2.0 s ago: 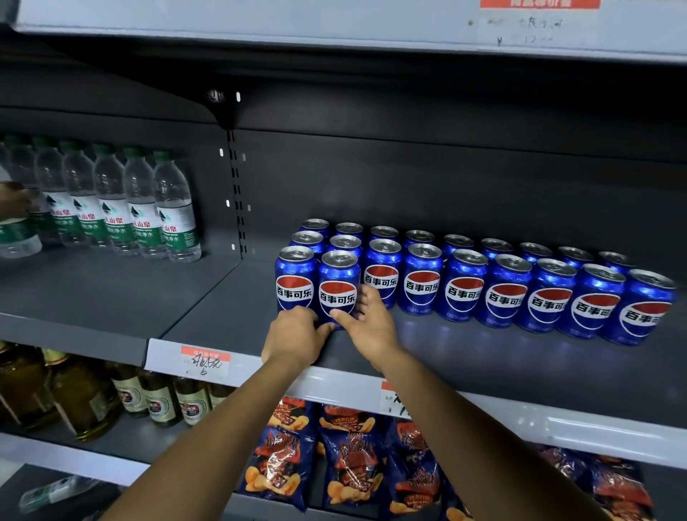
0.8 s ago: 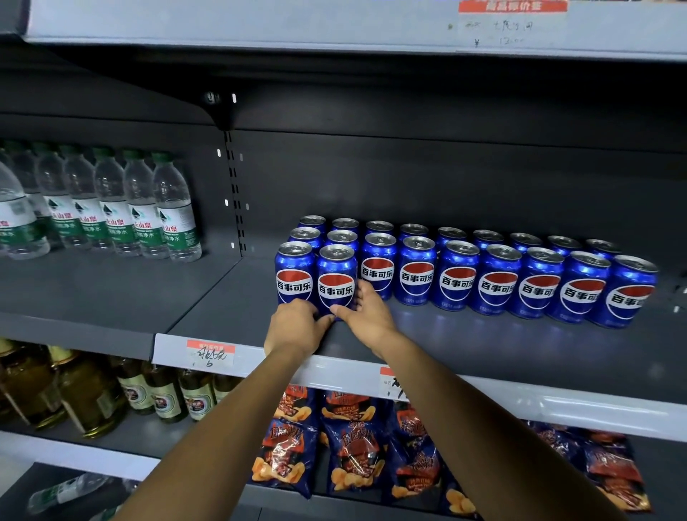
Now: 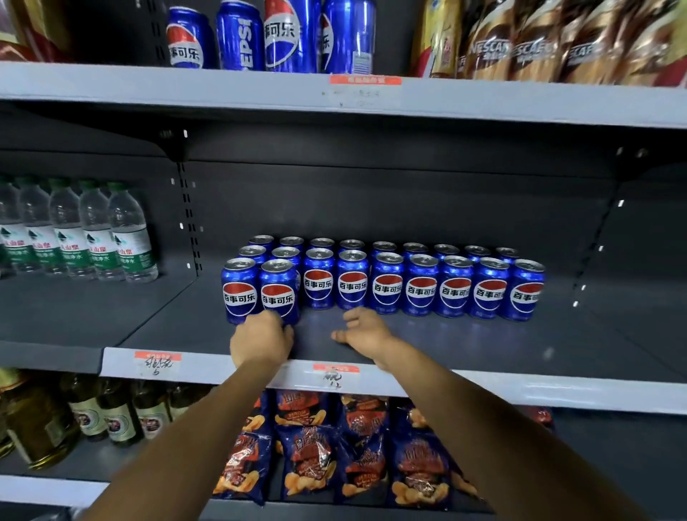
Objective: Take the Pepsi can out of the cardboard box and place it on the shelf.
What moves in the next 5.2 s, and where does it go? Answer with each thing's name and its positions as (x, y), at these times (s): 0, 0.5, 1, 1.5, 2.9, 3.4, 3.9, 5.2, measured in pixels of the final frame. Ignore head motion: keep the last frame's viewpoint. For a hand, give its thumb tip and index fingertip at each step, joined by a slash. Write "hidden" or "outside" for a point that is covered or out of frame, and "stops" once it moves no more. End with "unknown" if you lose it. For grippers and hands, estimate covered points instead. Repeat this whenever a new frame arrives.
left hand: (287, 324)/(276, 328) (419, 364)/(408, 371) (509, 479)/(504, 481) outside outside outside outside outside
right hand: (331, 335)/(345, 317) (460, 373)/(457, 368) outside outside outside unknown

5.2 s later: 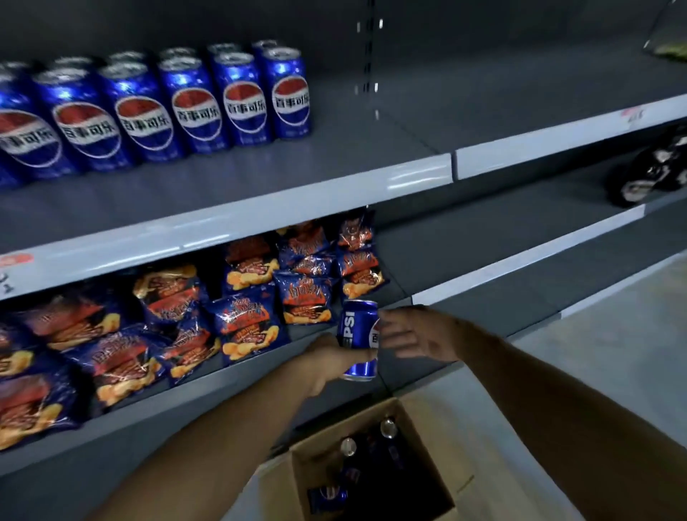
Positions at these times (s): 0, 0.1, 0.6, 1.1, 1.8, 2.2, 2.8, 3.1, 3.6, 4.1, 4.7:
blue Pepsi can: (360, 339) (361, 323) (314, 204) (162, 99) outside outside outside outside outside stops
left hand: (377, 354)/(366, 347) (378, 340)/(370, 329) (325, 225)/(337, 219) (173, 132)/(210, 110) outside/(10, 139) outside outside outside outside outside outside
right hand: (375, 315)/(375, 324) (375, 298)/(374, 308) (358, 164)/(329, 208) (191, 137)/(175, 116) outside outside outside outside outside outside outside/(13, 165)

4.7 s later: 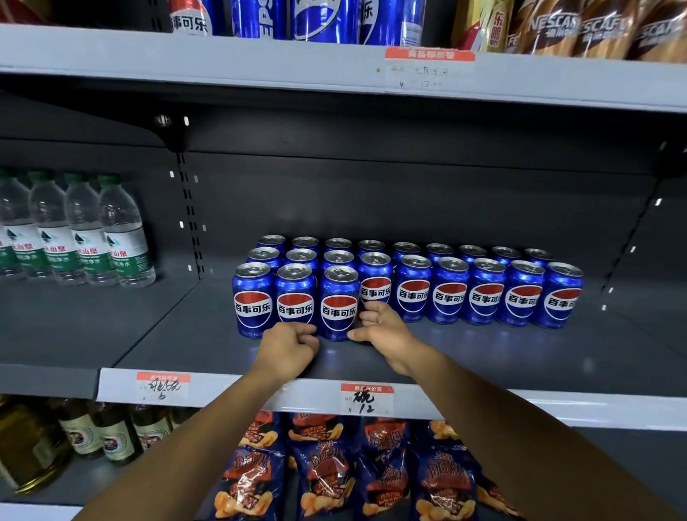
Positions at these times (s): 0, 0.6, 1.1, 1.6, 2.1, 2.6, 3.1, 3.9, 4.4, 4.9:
left hand: (309, 336)/(312, 326) (420, 349)/(435, 354) (581, 433)/(599, 444) outside outside outside outside outside outside outside
right hand: (349, 336)/(361, 305) (477, 346)/(470, 339) (659, 448)/(644, 445) outside outside outside outside outside outside outside

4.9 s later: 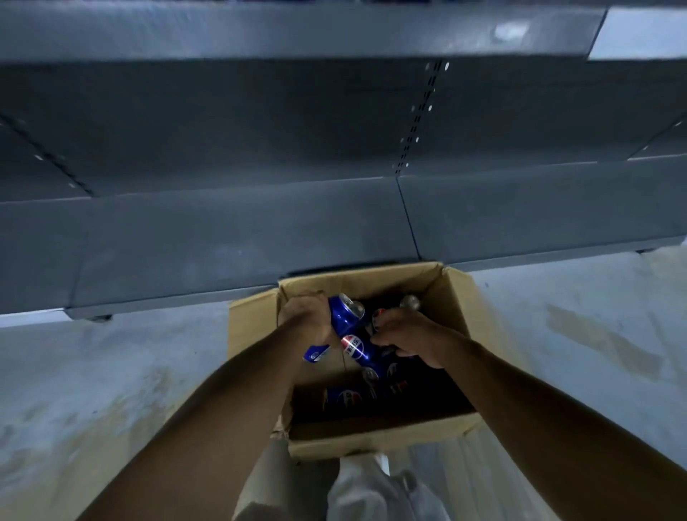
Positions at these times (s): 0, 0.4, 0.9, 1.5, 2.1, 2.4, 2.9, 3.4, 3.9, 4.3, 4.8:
left hand: (341, 342)/(323, 313) (363, 289)/(320, 243) outside unknown
right hand: (373, 341)/(370, 336) (370, 284)/(370, 260) unknown

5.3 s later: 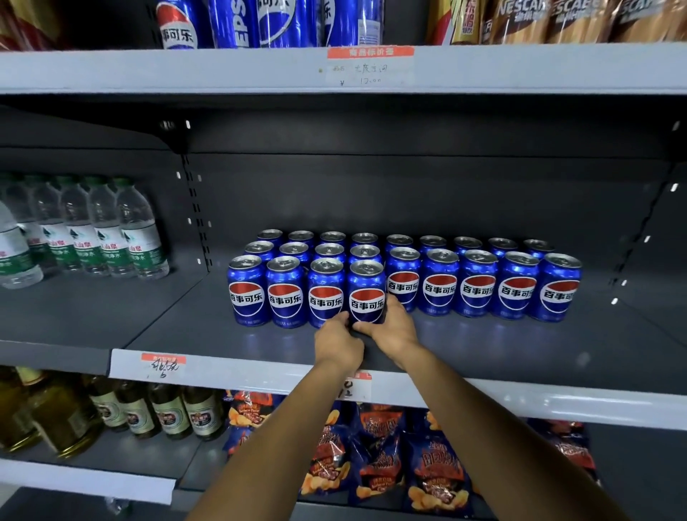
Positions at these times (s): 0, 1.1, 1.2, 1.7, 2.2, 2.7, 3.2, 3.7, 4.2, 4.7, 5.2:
left hand: (349, 340)/(359, 320) (351, 336)/(348, 322) (350, 338)/(351, 323) (397, 345)/(402, 340) (555, 463)/(559, 449) outside outside outside outside outside outside
right hand: (351, 327)/(373, 297) (348, 343)/(371, 304) (355, 350)/(373, 312) (454, 350)/(452, 333) (603, 479)/(582, 459) outside outside outside outside outside outside

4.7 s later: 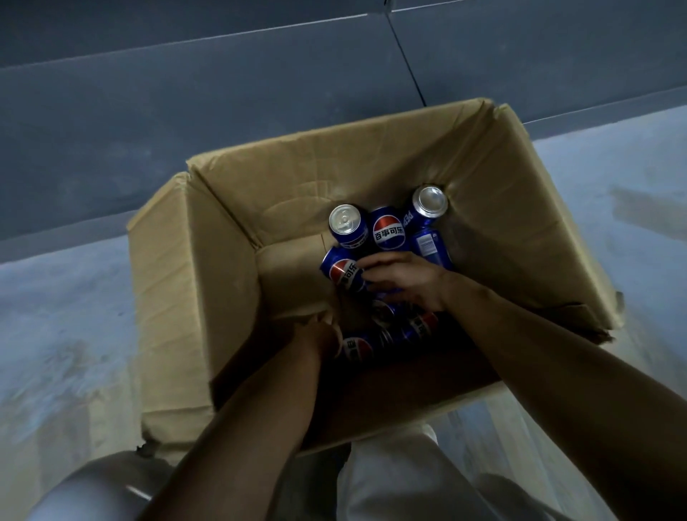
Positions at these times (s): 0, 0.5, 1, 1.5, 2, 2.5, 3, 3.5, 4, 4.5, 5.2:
blue Pepsi can: (352, 348) (349, 350) (339, 291) hidden hidden hidden hidden hidden hidden hidden hidden
left hand: (333, 329)/(326, 312) (328, 348)/(326, 333) (354, 303)/(311, 273) unknown
right hand: (364, 276)/(353, 264) (369, 269)/(359, 256) (401, 230)/(390, 224) unknown

